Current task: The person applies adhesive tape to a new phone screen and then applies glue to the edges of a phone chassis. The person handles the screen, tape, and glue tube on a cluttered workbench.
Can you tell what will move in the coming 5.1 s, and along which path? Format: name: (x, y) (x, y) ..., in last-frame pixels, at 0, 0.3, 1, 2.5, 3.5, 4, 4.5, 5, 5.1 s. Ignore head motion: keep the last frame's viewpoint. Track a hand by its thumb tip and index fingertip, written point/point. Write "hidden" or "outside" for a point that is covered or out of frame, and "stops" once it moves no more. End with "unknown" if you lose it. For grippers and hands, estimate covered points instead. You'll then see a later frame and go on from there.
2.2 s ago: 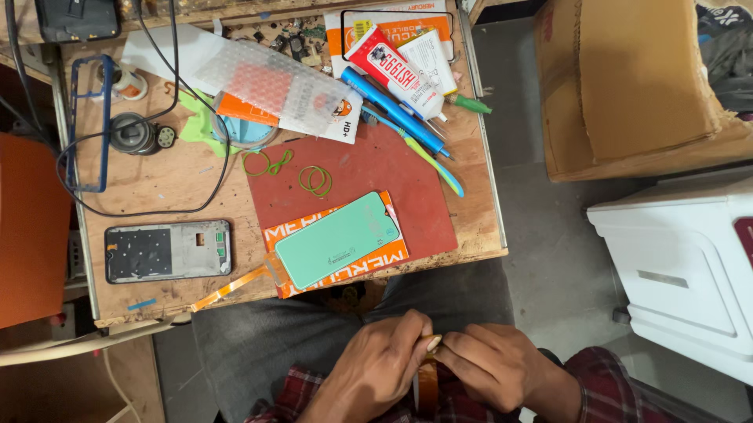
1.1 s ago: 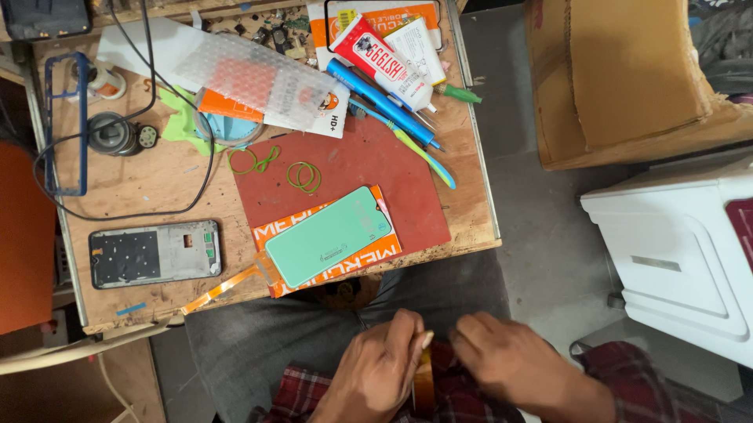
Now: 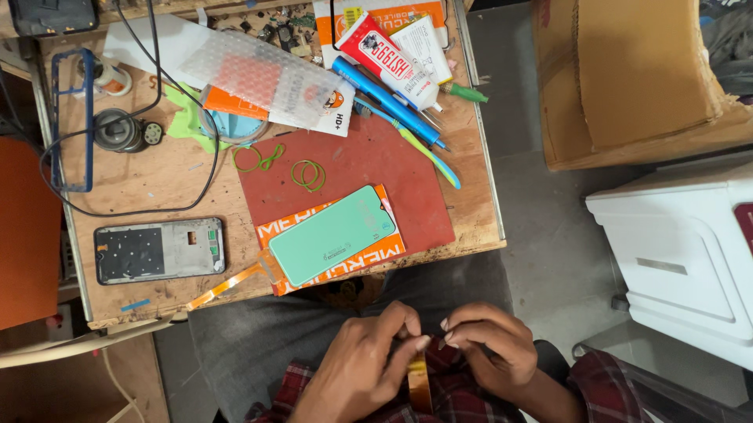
left hand: (419, 342)/(405, 334) (437, 378)/(420, 335) (419, 349)/(420, 334) (407, 341)/(413, 332) (403, 340)/(414, 331) (405, 336)/(410, 329) (409, 342)/(413, 330) (404, 341)/(405, 331) (401, 338)/(405, 330)
right hand: (448, 333)/(452, 332) (452, 330)/(456, 325) (451, 329)/(453, 324) (434, 342)/(436, 337) (431, 347)/(433, 347) (455, 329)/(453, 329) (438, 362)/(434, 344) (486, 364)/(465, 328) (496, 366)/(475, 330)

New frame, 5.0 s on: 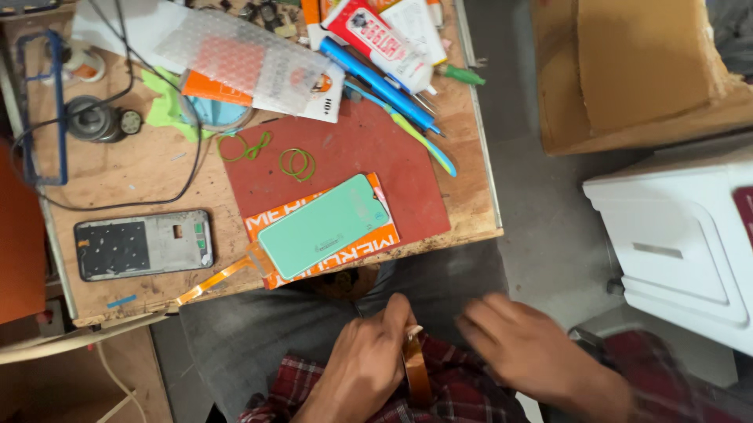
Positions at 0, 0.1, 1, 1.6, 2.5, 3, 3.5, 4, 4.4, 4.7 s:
roll of amber tape: (415, 370) (418, 370) (422, 376) (420, 367) (406, 306) (397, 311) (399, 312) (397, 318) stops
small scrap of amber tape: hidden hidden hidden (410, 322) (105, 396) outside hidden hidden hidden hidden
left hand: (400, 333)/(400, 323) (397, 330)/(401, 322) (408, 335)/(406, 325) (395, 312)/(394, 311) (82, 417)/(64, 412) outside outside (367, 338)/(354, 295) (385, 336)/(381, 304) (386, 329)/(378, 314)
right hand: (483, 354)/(461, 319) (493, 356)/(471, 320) (435, 371)/(430, 344) (472, 321)/(468, 305) (416, 352)/(419, 335) (407, 348)/(406, 329) (410, 350)/(409, 334) (409, 358)/(404, 339) stops

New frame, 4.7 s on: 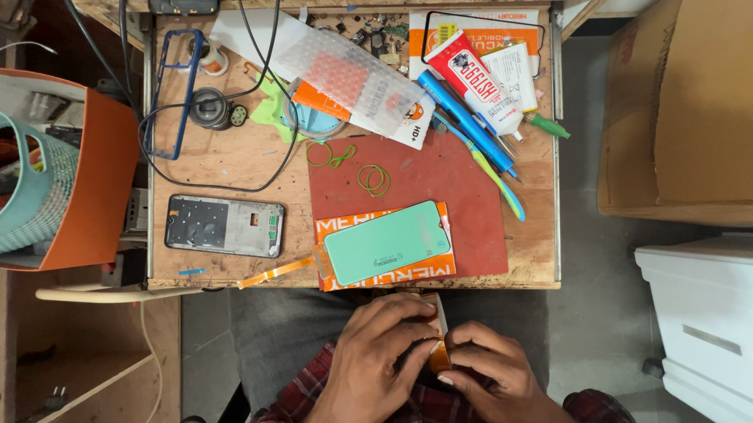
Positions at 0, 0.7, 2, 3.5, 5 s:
roll of amber tape: (438, 336) (416, 360) (345, 330) stops
left hand: (433, 347)/(429, 331) (390, 342)/(394, 332) (316, 243)/(313, 238) (322, 244)/(316, 239) (322, 246)/(317, 241)
right hand: (440, 379)/(446, 361) (420, 386)/(429, 380) (350, 314)/(359, 336) stops

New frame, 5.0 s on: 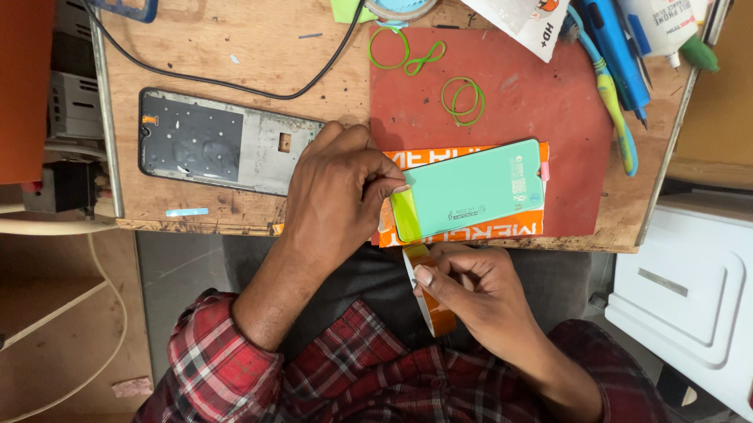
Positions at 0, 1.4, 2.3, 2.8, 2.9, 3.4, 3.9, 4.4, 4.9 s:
roll of amber tape: (429, 291) (430, 290) (431, 292) (439, 293) (439, 298) (444, 295) (444, 290) (439, 287) (447, 283)
phone screen with mint green film: (467, 190) (467, 190) (468, 191) (475, 187) (477, 190) (478, 184) (478, 178) (473, 182) (469, 179)
left hand: (399, 185)/(393, 177) (400, 186)/(394, 176) (415, 183)/(391, 176) (418, 182)/(392, 176) (415, 182)/(394, 173) (408, 254)/(402, 175) (405, 251)/(406, 176) (439, 192)/(427, 148) (431, 191)/(427, 147)
right hand: (423, 275)/(433, 299) (422, 274)/(428, 296) (418, 275)/(436, 299) (429, 278)/(440, 302) (432, 282)/(438, 304) (434, 281)/(437, 299) (446, 280)/(440, 303) (432, 284)/(436, 300) (446, 273)/(437, 287)

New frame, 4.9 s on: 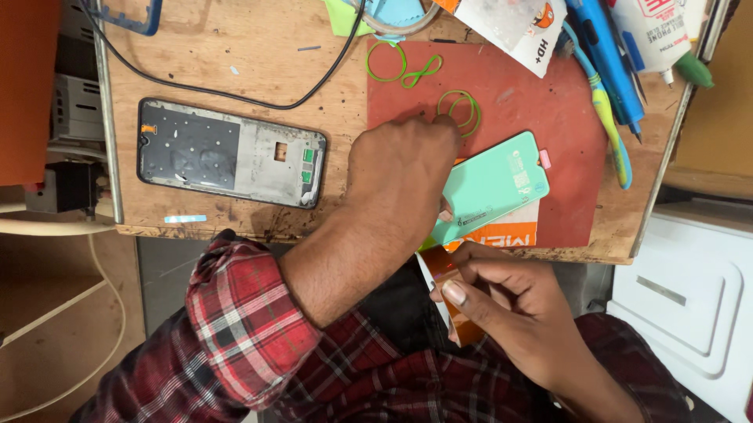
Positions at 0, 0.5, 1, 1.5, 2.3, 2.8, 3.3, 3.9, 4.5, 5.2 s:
roll of amber tape: (449, 296) (453, 289) (455, 302) (454, 305) (444, 303) (442, 297) (440, 297) (435, 301) (434, 300) (423, 304)
left hand: (434, 203)/(431, 159) (435, 207)/(435, 162) (414, 204)/(426, 174) (382, 251)/(412, 197) (388, 255)/(409, 206) (387, 262)/(411, 221) (386, 266)/(415, 231) (395, 278)/(422, 233) (381, 282)/(408, 219) (408, 278)/(398, 210)
right hand: (449, 286)/(439, 300) (465, 293)/(451, 299) (461, 309)/(448, 307) (465, 318)/(450, 316) (453, 315)/(441, 317) (448, 306)/(437, 309) (447, 307)/(441, 316) (444, 311)/(438, 313) (447, 306)/(438, 307) (479, 253)/(472, 231)

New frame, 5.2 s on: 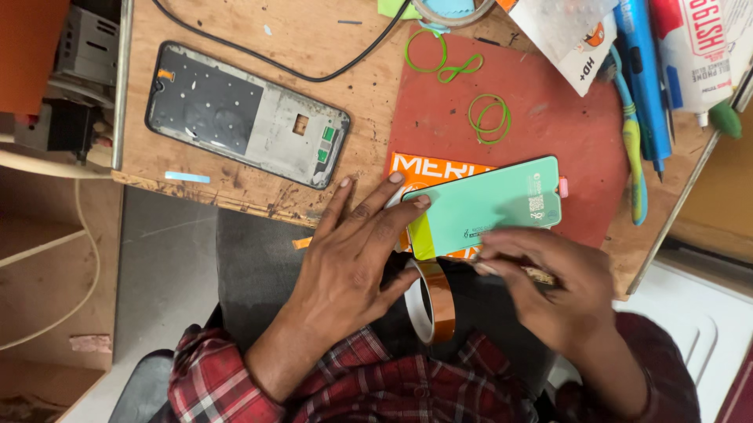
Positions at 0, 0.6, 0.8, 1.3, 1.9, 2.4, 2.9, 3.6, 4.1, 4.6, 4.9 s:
roll of amber tape: (429, 302) (427, 299) (427, 300) (425, 298) (424, 300) (426, 304) (447, 309) (459, 312) (475, 323) (653, 265) (636, 235)
left hand: (415, 275)/(420, 204) (419, 269)/(423, 201) (417, 268)/(423, 199) (416, 267)/(425, 200) (412, 265)/(420, 201) (415, 270)/(429, 219) (422, 290)/(427, 234) (429, 298)/(428, 231) (425, 299)/(425, 232) (420, 310)/(442, 250) (374, 273)/(370, 218)
right hand: (491, 260)/(489, 237) (448, 253)/(433, 244) (447, 254)/(429, 244) (446, 266)/(425, 244) (474, 260)/(444, 239) (481, 316)/(469, 293) (483, 325)/(462, 327) (515, 315)/(490, 315) (538, 325)/(513, 331) (623, 313)/(630, 302) (591, 258)/(615, 258)

